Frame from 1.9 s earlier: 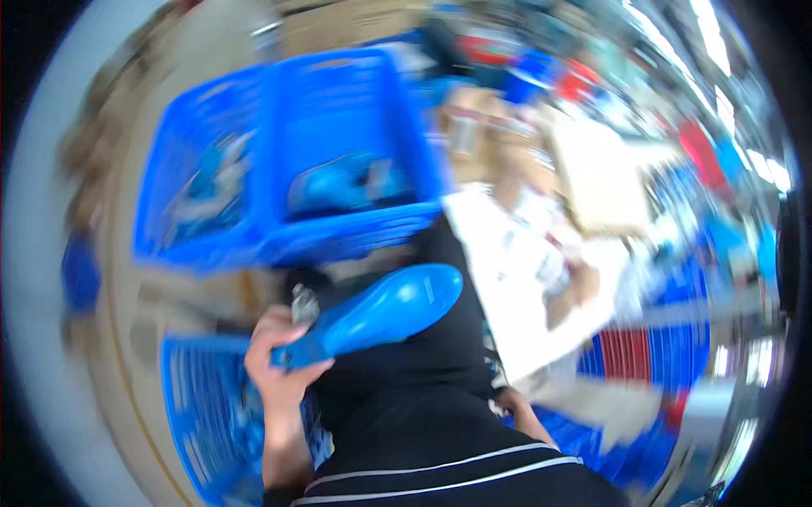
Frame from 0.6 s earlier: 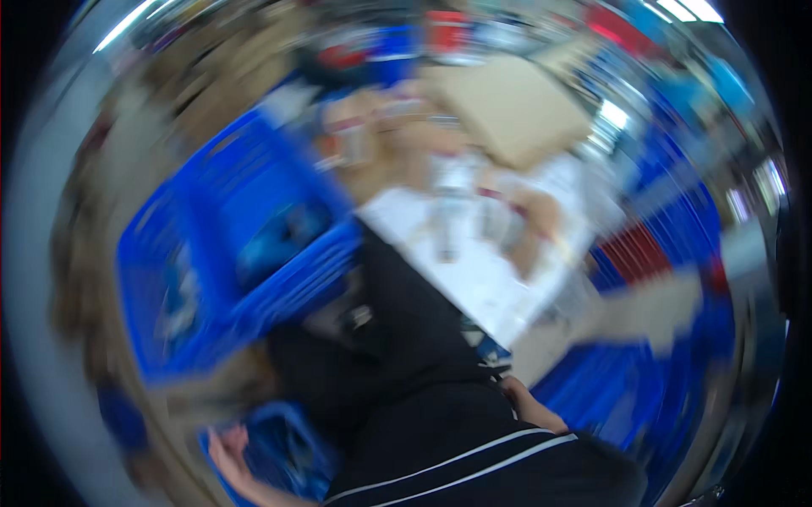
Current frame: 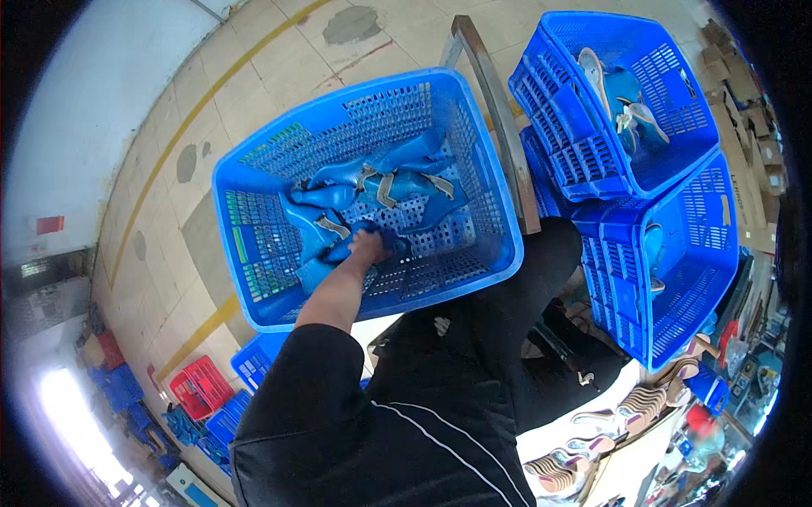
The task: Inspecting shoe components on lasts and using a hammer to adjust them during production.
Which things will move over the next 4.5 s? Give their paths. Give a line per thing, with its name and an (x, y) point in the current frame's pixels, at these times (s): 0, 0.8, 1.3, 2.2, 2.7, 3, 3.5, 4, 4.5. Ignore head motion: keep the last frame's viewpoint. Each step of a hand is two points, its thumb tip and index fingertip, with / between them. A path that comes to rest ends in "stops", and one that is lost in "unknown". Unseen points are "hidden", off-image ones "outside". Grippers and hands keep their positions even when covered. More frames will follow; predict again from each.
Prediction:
plain blue shoe last: (378, 241) (371, 250) (365, 257) stops
blue shoe last with glittery strap: hidden (430, 221) (397, 194) (423, 221) stops
plain blue shoe last: hidden hidden hidden hidden hidden (341, 255) (344, 148) (379, 165) (449, 198)
left hand: (393, 255)/(375, 232) (390, 252)/(395, 235) (373, 197)/(384, 168) (377, 249)/(397, 221) (368, 260)/(362, 253) (356, 260)/(358, 238) (328, 178)/(278, 150) (372, 187)/(332, 161) (360, 241)/(355, 224)
right hand: (506, 387)/(510, 389) (557, 403)/(560, 403) (550, 427)/(555, 426) (443, 268)/(442, 245) (447, 259)/(453, 247) stops

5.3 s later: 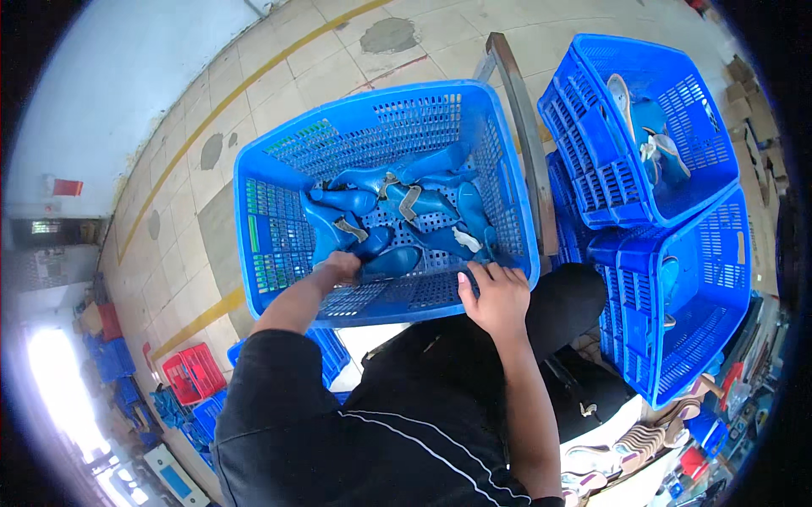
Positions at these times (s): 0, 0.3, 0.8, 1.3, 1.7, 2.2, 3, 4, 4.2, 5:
plain blue shoe last: (384, 264) (388, 214) (447, 201) (623, 429) (598, 435) (638, 420) (619, 413) (630, 420) (638, 411) (628, 414)
tan-edged grey insole: hidden hidden hidden hidden (593, 460) (593, 460) (593, 460) (640, 425) (611, 417) (610, 416)
left hand: (357, 280)/(351, 270) (371, 242)/(358, 233) (412, 243)/(383, 242) (541, 435)/(561, 404) (587, 454)/(635, 399) (624, 386)/(639, 347) (615, 367)/(626, 336) (632, 342)/(643, 324) (626, 371)/(640, 316) (626, 352)/(624, 351)
right hand: (464, 276)/(476, 266) (466, 277)/(477, 267) (461, 280)/(480, 255) (581, 441)/(603, 421) (582, 446)/(617, 444) (603, 421)/(645, 412) (618, 437)/(634, 430) (609, 472)/(619, 465) (610, 442)/(626, 431) (585, 449)/(614, 438)

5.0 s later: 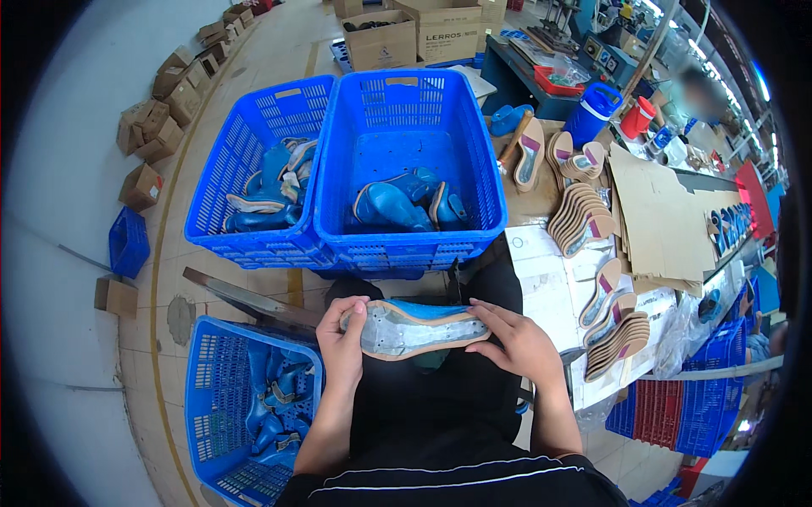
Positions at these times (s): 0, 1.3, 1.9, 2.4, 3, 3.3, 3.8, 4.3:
black hammer: (568, 373) (568, 373) (568, 373) (569, 376) (546, 359) (506, 354) (646, 380) (645, 396)
left hand: (361, 305)/(366, 303) (383, 367)/(402, 336) (383, 367)/(402, 338) (386, 372)/(402, 345) (389, 373)/(409, 344) (388, 367)/(406, 341) (388, 366)/(402, 341) (394, 351)/(405, 336)
right hand: (469, 350)/(474, 310) (489, 325)/(474, 301) (519, 309)/(510, 299) (561, 378)/(574, 374) (531, 357)/(536, 351) (505, 355)/(506, 366) (684, 412)/(655, 391) (655, 422)/(634, 385)

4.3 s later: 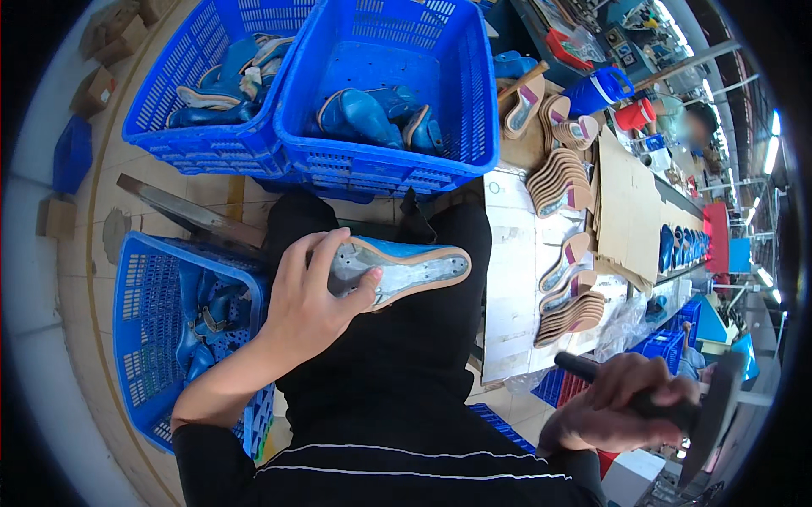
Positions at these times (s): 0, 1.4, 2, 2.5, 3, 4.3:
plain blue shoe last: (396, 253) (393, 252) (334, 252) (369, 73) (319, 123) hidden
tan-edged grey insole: (396, 273) (381, 269) (303, 155) (324, 130) (344, 108) hidden
black hammer: (653, 399) (516, 303) stops
left hand: (358, 289)/(378, 273) (322, 274)/(325, 231) (284, 197)/(327, 167) (175, 272)/(175, 269) (264, 322)/(245, 305) (235, 293)/(228, 284)
right hand: (663, 428)/(640, 385) (431, 296)/(440, 247) (380, 361)/(396, 257) (392, 107)/(400, 68) (394, 220)/(394, 213) (439, 228)/(427, 254)

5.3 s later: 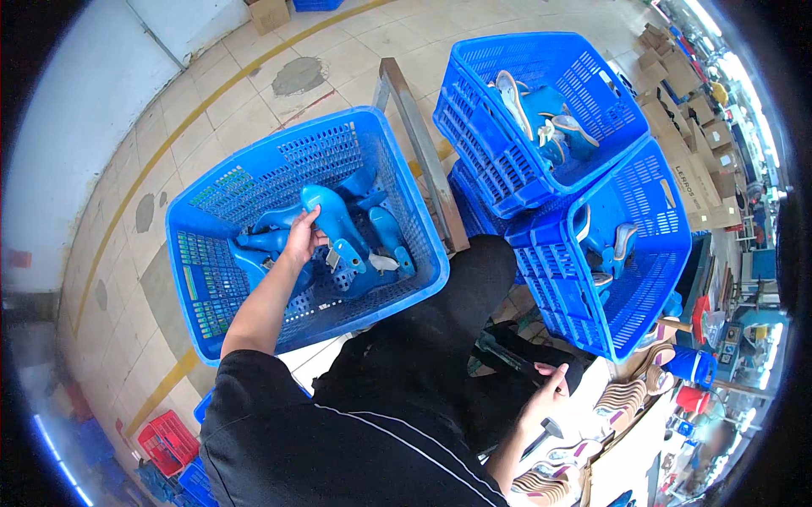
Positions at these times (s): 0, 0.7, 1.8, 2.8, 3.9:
blue shoe last with thin straps: (334, 226) (520, 340) (587, 381) (584, 377) (592, 379)
tan-edged grey insole: (577, 450) (577, 450) (577, 450) (608, 428) (558, 372)
left hand: (317, 206)/(323, 209) (405, 273)/(499, 220) (556, 389)/(585, 329) (552, 321)/(564, 301) (536, 342)/(551, 302)
right hand: (566, 366)/(540, 373) (485, 395)/(550, 340) (545, 398)/(571, 382) (586, 473)/(597, 467) (591, 407)/(615, 385)

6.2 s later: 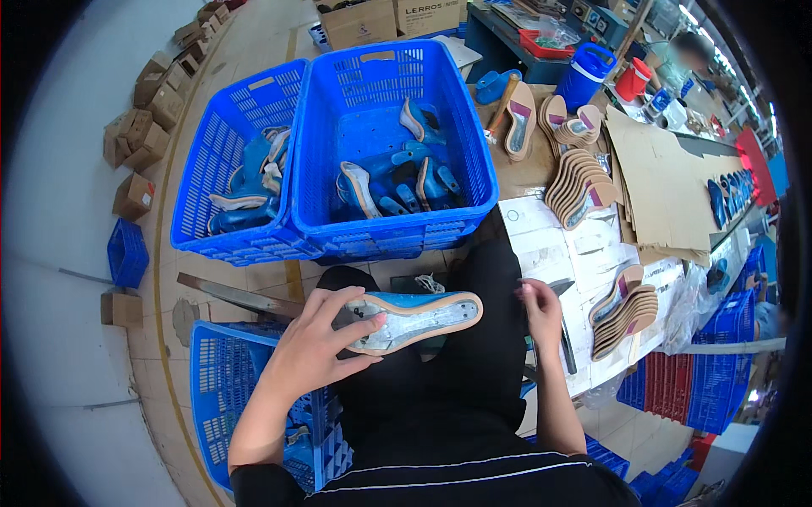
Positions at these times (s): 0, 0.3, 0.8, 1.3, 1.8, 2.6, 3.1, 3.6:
black hammer: (563, 323) (561, 316) (554, 327) (529, 328) (502, 353) (532, 347) (551, 326) hidden
left hand: (373, 359)/(382, 325) (375, 361)/(386, 326) (380, 366)/(391, 328) (375, 360)/(388, 326) (378, 358)/(389, 324) (379, 334)/(390, 315) (349, 332)/(324, 296) (360, 347)/(325, 316)
right hand: (529, 287)/(524, 282) (553, 321)/(570, 314) (553, 316)/(553, 324) (541, 346)/(549, 333) (524, 360)/(528, 354) (535, 332)/(533, 350) (557, 303)/(565, 294) (466, 341)/(470, 287)

